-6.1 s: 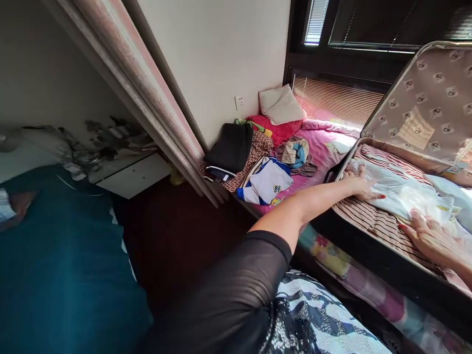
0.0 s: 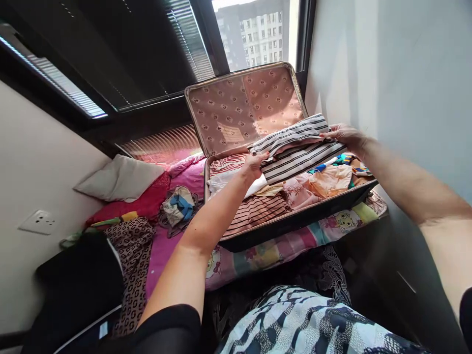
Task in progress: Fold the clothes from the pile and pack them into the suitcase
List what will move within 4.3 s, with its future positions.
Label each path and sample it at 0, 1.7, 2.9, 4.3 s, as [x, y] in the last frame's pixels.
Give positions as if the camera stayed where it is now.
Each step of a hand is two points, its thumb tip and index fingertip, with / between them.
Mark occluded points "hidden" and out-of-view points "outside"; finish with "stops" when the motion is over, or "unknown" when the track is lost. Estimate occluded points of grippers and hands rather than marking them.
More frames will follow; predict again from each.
white top with dark stripes: [296, 148] [304, 165] [304, 165] hidden
cream and blue garment: [178, 206] [178, 206] hidden [148, 275]
mauve garment: [176, 226] [176, 226] [176, 226] [187, 236]
left hand: [275, 152]/[271, 147] [187, 232]/[178, 226] unknown
right hand: [318, 137]/[315, 135] [256, 198]/[247, 185] [210, 229]/[200, 221] [207, 250]/[207, 248]

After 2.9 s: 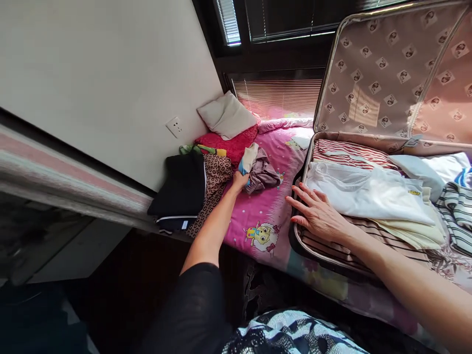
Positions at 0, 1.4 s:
mauve garment: [263, 174] [259, 204]
right hand: [292, 217]/[283, 199] [268, 224]/[270, 223]

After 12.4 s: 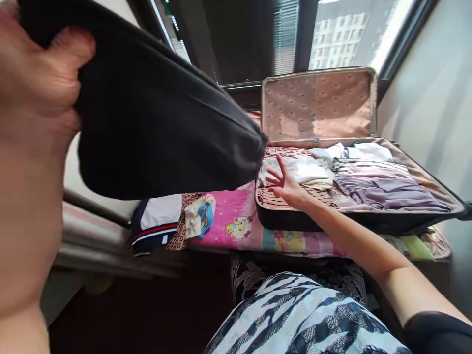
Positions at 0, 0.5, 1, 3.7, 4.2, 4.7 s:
folded black pants: hidden [342, 93] [331, 156] [341, 154] stops
navy and white jacket: [157, 222] [157, 222] [157, 222] [162, 175] [293, 145] [295, 162]
right hand: [270, 190]/[266, 154] [406, 95]/[398, 90] [350, 141]/[357, 130] [265, 192]/[262, 180] [292, 130]/[286, 134] unknown

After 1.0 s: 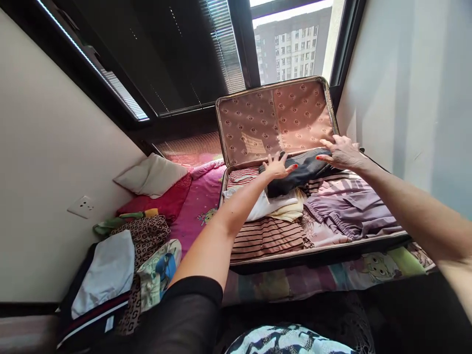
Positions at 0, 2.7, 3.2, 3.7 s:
folded black pants: [302, 171] [312, 166] stops
navy and white jacket: [100, 290] [62, 263] [252, 175] [260, 191]
left hand: [297, 168]/[287, 156] [25, 258]/[29, 256] [261, 188]/[252, 163] [253, 198]/[246, 178]
right hand: [315, 157]/[320, 142] [210, 259]/[217, 228] [242, 162]/[243, 162] unknown

